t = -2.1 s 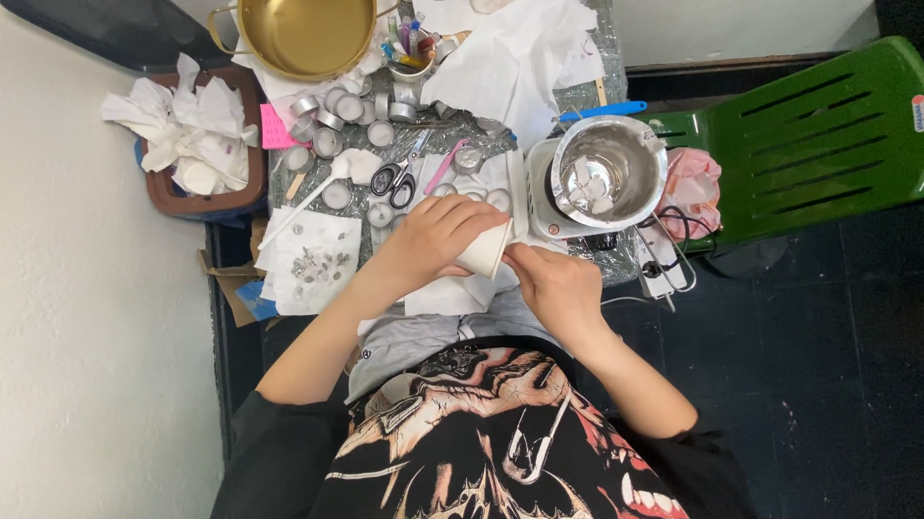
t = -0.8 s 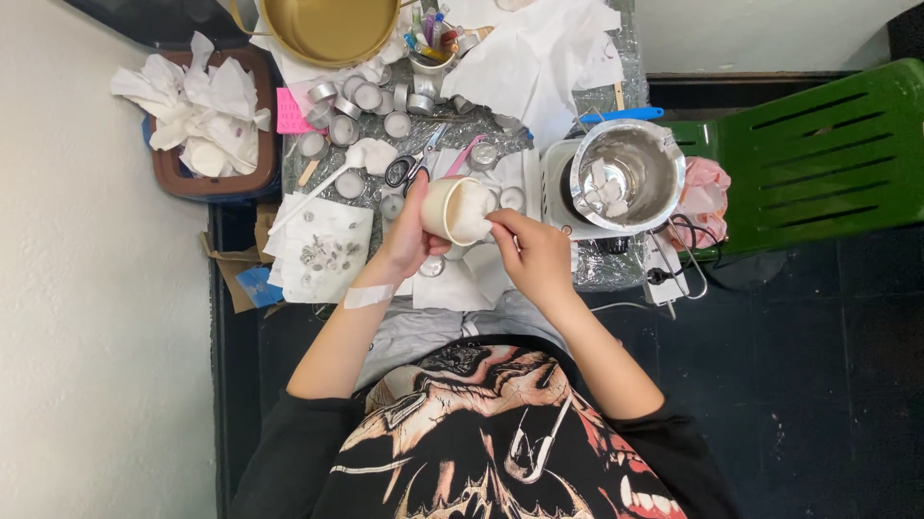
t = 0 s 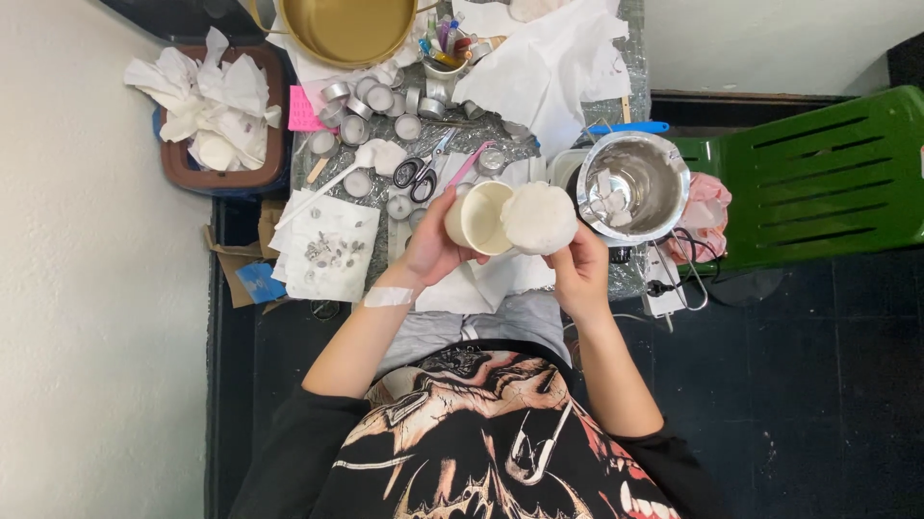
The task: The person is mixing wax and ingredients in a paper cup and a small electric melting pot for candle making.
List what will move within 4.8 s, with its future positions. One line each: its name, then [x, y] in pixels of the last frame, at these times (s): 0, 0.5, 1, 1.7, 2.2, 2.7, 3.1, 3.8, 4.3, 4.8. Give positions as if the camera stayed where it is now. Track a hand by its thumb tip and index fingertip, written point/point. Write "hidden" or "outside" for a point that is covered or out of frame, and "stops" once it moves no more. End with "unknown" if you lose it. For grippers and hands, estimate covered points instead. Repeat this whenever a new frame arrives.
white paper cup: [482, 218] [484, 219] [474, 222] [459, 118] outside [498, 12] stops
white wax lump: [539, 218] [539, 225] [576, 231] [620, 227] [642, 244] [636, 243] [635, 247] [629, 243] [641, 264] [654, 216]
large white tissue sheet: [537, 69] [537, 69] [537, 69] [537, 69] [537, 69] [537, 69] outside [304, 7] outside outside
left hand: [448, 189]/[493, 197] [451, 195]/[489, 188] [441, 190]/[490, 190] [478, 144]/[426, 75] [492, 18]/outside [531, 27]/[514, 14] outside outside outside outside
right hand: [547, 236]/[538, 225] [560, 241]/[547, 232] [582, 254]/[566, 248] [624, 250]/[615, 244] [649, 264]/[644, 248] [642, 265]/[635, 250] [641, 268]/[634, 255] [637, 264]/[629, 249] [647, 288]/[643, 269] [658, 247]/[657, 225]

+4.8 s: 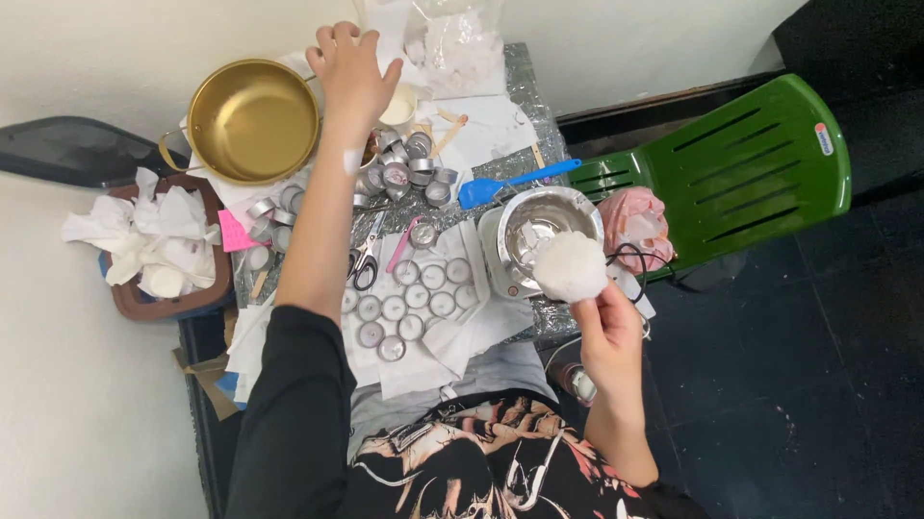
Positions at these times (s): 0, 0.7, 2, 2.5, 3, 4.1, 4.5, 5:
white wax lump: [569, 267] [411, 318] [581, 228] [578, 226] [534, 192] [401, 265] [278, 349] [279, 359]
thin metal tool: hidden hidden hidden [591, 242] [598, 233] [558, 148] hidden hidden
left hand: [406, 66]/[385, 45] [433, 341]/[429, 289] [586, 244]/[592, 231] [584, 235]/[592, 222] [533, 169]/[548, 166] [436, 286]/[401, 231] [325, 348]/[277, 318] [321, 357]/[274, 333]
right hand: [580, 295]/[574, 274] [443, 323]/[444, 319] [602, 244]/[595, 254] [605, 245]/[600, 247] [612, 248]/[601, 255] [581, 169]/[569, 161] [450, 325]/[437, 276] [373, 354]/[372, 340]

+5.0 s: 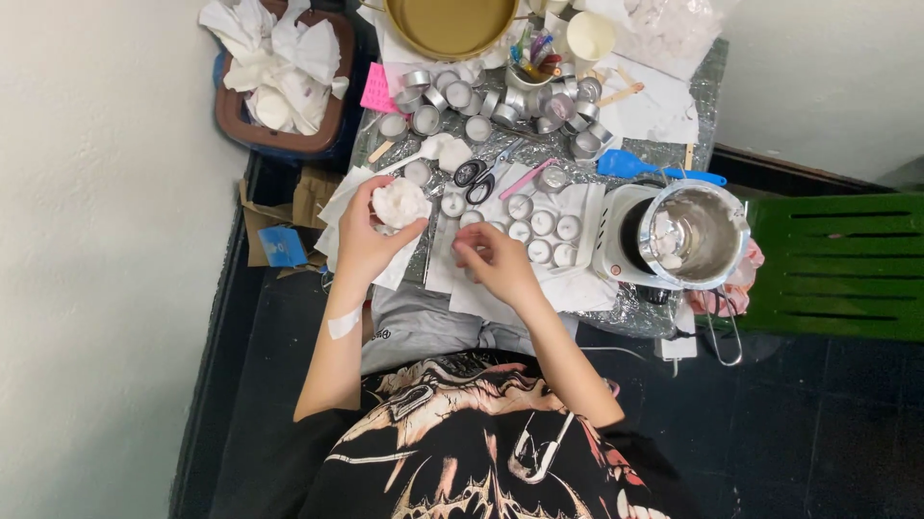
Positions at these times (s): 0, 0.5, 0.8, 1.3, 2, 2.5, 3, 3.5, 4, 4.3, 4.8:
white wax lump: [399, 203] [605, 123] [627, 121] [671, 117] stops
blue silicone spatula: [661, 170] [661, 170] [661, 170] [661, 170] [661, 170] [661, 170] [704, 149] [724, 90] [848, 177] [911, 321] [796, 257]
creased white paper towel: [569, 293] [530, 295] [552, 291] [594, 294] [624, 290] stops
left hand: [425, 225]/[393, 180] [603, 153]/[604, 107] [610, 155]/[631, 102] [556, 289]/[563, 280] [562, 223]/[569, 212] [641, 175]/[644, 163] [644, 160]/[647, 150] [659, 120]/[660, 108] [703, 204]/[715, 186] [705, 302]/[736, 278] [675, 332]/[688, 333]
right hand: [461, 249]/[463, 237] [539, 302]/[536, 286] [535, 310]/[540, 279] [583, 302]/[591, 308] [606, 320]/[606, 315] [670, 387]/[666, 381] [668, 380]/[662, 374] [665, 374]/[659, 368] [754, 258]/[816, 222] [856, 333]/[844, 323] [764, 265]/[748, 264]

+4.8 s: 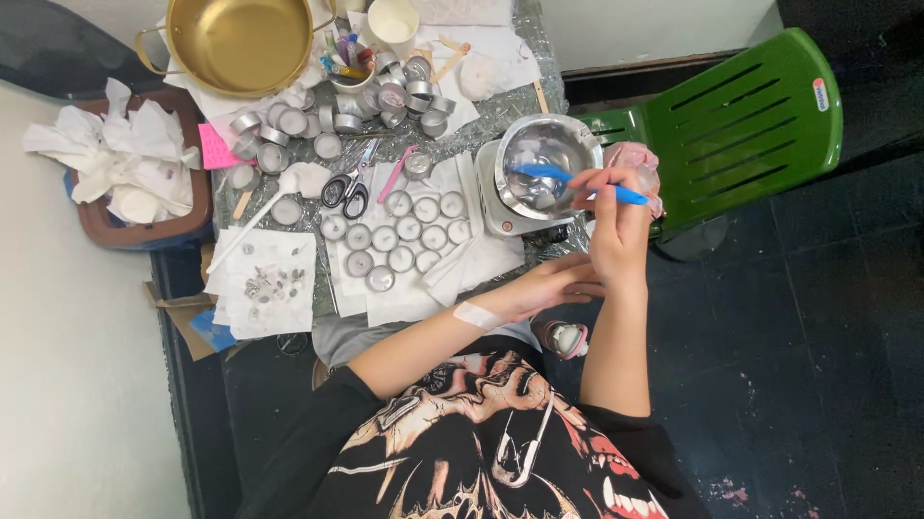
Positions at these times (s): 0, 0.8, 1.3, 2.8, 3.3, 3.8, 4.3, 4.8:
blue silicone spatula: [577, 180] [566, 188] [617, 170] [573, 192] [589, 196] [585, 212] [594, 205] [595, 186]
left hand: [584, 270]/[600, 263] [490, 255]/[480, 213] [490, 232]/[477, 191] [488, 232]/[481, 201] [489, 238]/[479, 204] [487, 247]/[481, 205] [491, 249]/[483, 208] [502, 257]/[494, 212]
right hand: [607, 183]/[597, 186] [597, 197]/[587, 194] [623, 181]/[628, 171] [590, 191]/[597, 193] [604, 203]/[611, 203] [606, 204]/[610, 206] [616, 193]/[618, 200] [608, 187]/[612, 194]

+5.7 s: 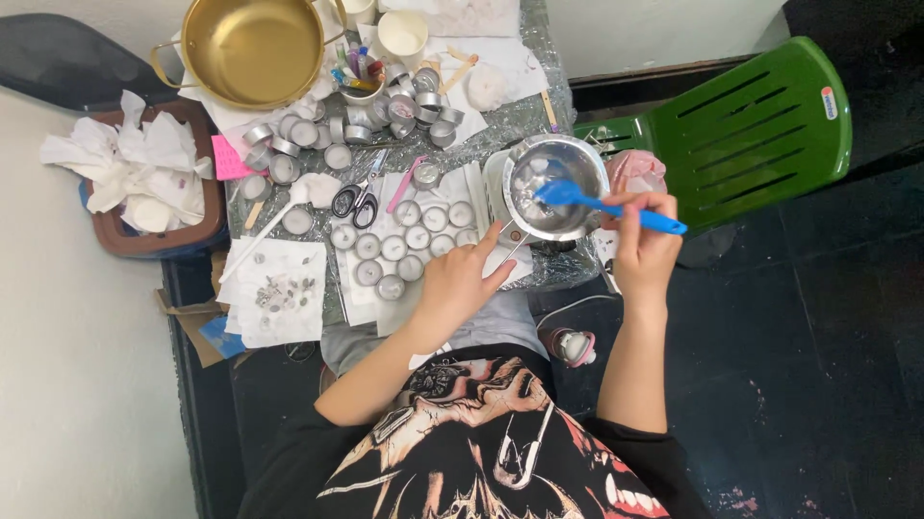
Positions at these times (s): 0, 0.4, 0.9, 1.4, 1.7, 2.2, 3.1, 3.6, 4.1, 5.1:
blue silicone spatula: [608, 208] [602, 220] [616, 226] [618, 219] [621, 228] [607, 210] [619, 222] [615, 213] [603, 208] [602, 220]

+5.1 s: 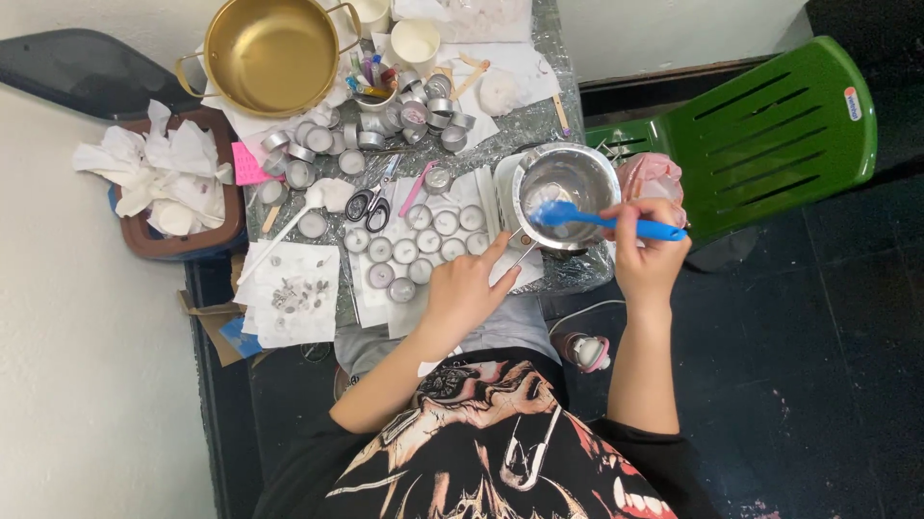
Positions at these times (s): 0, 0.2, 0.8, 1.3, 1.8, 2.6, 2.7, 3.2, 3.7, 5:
blue silicone spatula: [608, 222] [629, 228] [615, 228] [627, 228] [623, 217] [620, 213] [623, 226] [630, 224] [621, 215] [592, 205]
right hand: [626, 204]/[626, 213] [644, 202]/[636, 214] [635, 203]/[627, 214] [645, 200]/[634, 212] [645, 196]/[635, 209] [643, 195]/[635, 207] [641, 198]/[632, 212] [646, 196]/[639, 210] [640, 191]/[632, 204] [616, 190]/[610, 203]

